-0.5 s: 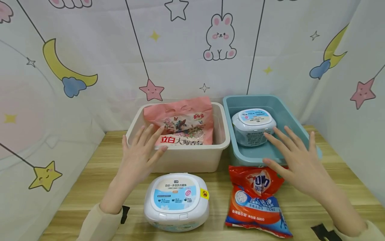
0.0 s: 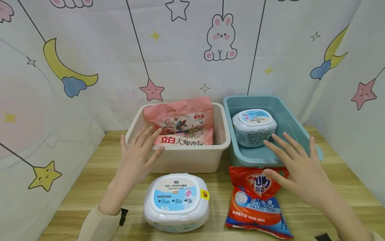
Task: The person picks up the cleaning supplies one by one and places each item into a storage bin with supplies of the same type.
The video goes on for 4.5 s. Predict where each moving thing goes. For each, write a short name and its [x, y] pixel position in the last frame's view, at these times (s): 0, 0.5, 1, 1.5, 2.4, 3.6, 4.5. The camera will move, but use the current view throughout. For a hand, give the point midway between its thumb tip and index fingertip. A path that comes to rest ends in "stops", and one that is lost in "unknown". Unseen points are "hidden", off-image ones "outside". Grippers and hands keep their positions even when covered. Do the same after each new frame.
left hand: [160, 138] [158, 141] [156, 144] [155, 144] [152, 148] stops
right hand: [259, 157] [259, 165] [261, 172] [263, 179] [268, 189] [256, 202] [256, 214]

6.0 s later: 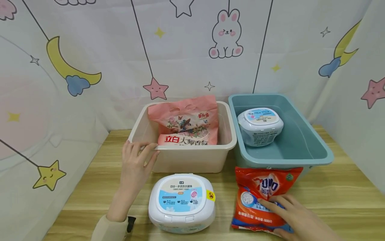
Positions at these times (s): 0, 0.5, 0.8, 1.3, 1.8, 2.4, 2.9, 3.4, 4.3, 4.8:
red OMO detergent bag: [265, 202] [266, 202] [266, 202] [267, 202] [267, 202] [270, 204] [272, 202] [274, 202] [277, 197] [278, 192]
right hand: [259, 217] [259, 218] [258, 218] [259, 216] [259, 218] [261, 222] [263, 224] [264, 226] [267, 225] [270, 224]

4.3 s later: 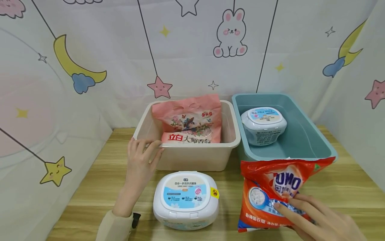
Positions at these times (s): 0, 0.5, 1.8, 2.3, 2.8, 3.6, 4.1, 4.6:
red OMO detergent bag: [281, 195] [282, 190] [276, 168] [269, 157] [261, 144] [245, 123] [237, 113] [231, 107]
right hand: [271, 222] [274, 221] [271, 198] [268, 183] [262, 169] [246, 145] [237, 134] [231, 128]

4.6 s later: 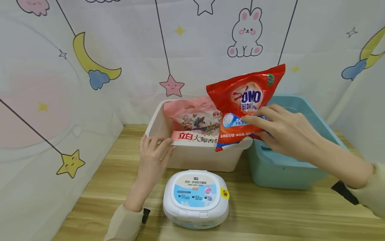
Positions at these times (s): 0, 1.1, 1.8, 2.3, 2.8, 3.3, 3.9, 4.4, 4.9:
red OMO detergent bag: [245, 108] [227, 105] [219, 113] [217, 118] [218, 121] [218, 123] stops
right hand: [245, 129] [226, 120] [216, 125] [214, 129] [215, 132] [214, 135] stops

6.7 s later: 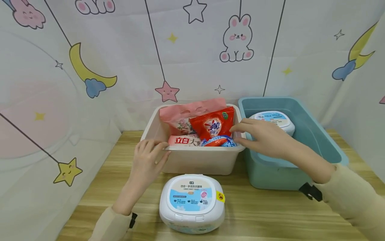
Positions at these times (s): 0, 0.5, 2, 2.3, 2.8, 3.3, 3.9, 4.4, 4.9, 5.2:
left hand: [167, 149] [167, 149] [172, 154] [174, 156] [178, 160] [181, 164] [186, 168] [189, 168] [193, 174] [193, 177]
right hand: [229, 138] [244, 140] [281, 158] [286, 159] [303, 155] [319, 151] [344, 146] [347, 152] [343, 154] [338, 155]

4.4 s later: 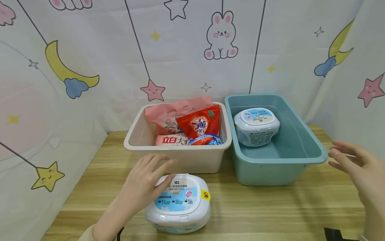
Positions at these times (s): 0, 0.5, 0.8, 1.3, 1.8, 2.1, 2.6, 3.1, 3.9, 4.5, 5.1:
left hand: [173, 168] [178, 174] [178, 177] [180, 180] [184, 185] [186, 195] [185, 203] [186, 204] [186, 202] [186, 201] [189, 200]
right hand: [326, 147] [323, 148] [319, 150] [318, 150] stops

